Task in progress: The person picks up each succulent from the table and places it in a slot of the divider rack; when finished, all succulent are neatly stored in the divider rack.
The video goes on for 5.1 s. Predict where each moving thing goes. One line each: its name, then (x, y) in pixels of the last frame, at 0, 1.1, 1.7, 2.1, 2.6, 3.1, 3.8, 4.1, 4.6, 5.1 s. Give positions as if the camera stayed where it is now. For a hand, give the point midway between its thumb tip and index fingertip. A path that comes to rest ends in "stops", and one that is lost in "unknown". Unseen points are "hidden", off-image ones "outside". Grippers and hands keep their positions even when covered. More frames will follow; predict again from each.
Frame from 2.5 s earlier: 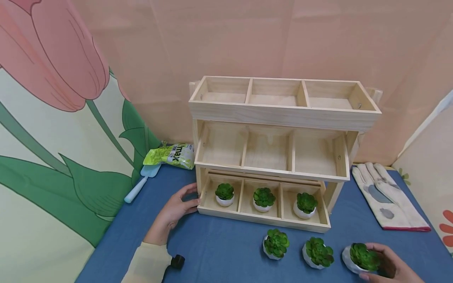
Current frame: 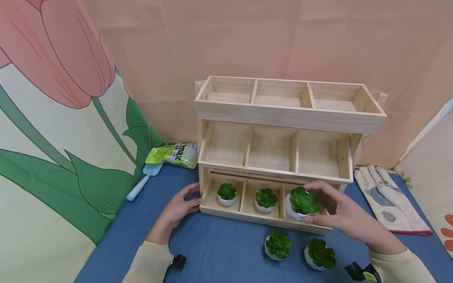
green succulent in white pot: (303, 203) (248, 152) (226, 141) (218, 142) (215, 146) (215, 152) stops
right hand: (301, 203) (246, 153) (224, 142) (215, 143) (212, 146) (221, 149) (281, 169) (314, 185) (336, 203) (335, 228)

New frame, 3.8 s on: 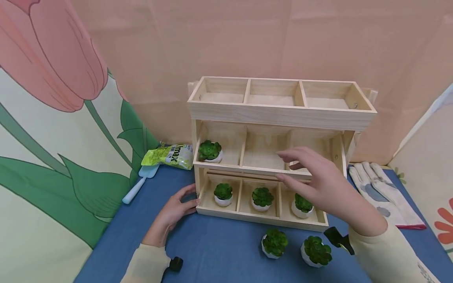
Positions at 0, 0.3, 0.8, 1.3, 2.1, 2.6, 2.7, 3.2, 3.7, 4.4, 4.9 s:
right hand: (274, 168) (308, 183) (330, 201) (330, 225) (323, 245) (319, 248) (318, 248) (311, 248) stops

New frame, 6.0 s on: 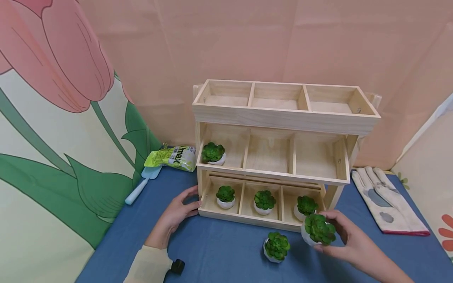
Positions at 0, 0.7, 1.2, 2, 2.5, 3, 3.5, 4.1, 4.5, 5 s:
green succulent in white pot: (319, 230) (309, 199) (297, 177) (272, 151) (266, 148) (260, 152) (259, 154) (259, 157) stops
right hand: (312, 229) (303, 199) (292, 179) (270, 154) (263, 150) (257, 152) (255, 154) (260, 155) (266, 155) (293, 156)

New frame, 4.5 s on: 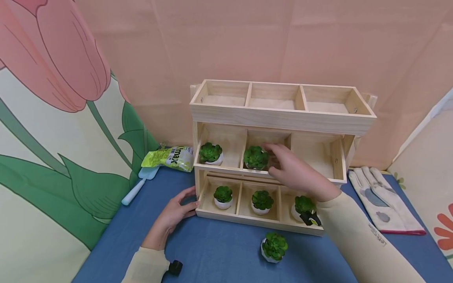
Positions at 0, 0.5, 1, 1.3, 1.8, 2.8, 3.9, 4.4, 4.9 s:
right hand: (264, 155) (290, 155) (305, 173) (307, 188) (302, 207) (280, 237) (269, 247) stops

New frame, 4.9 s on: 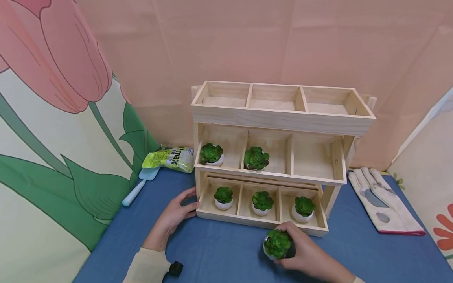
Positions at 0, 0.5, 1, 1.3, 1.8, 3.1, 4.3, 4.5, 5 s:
green succulent in white pot: (277, 244) (291, 222) (307, 200) (314, 188) (319, 173) (314, 155) (307, 159) stops
right hand: (271, 246) (284, 224) (301, 201) (308, 190) (315, 174) (308, 156) (301, 159) (302, 159) (305, 157)

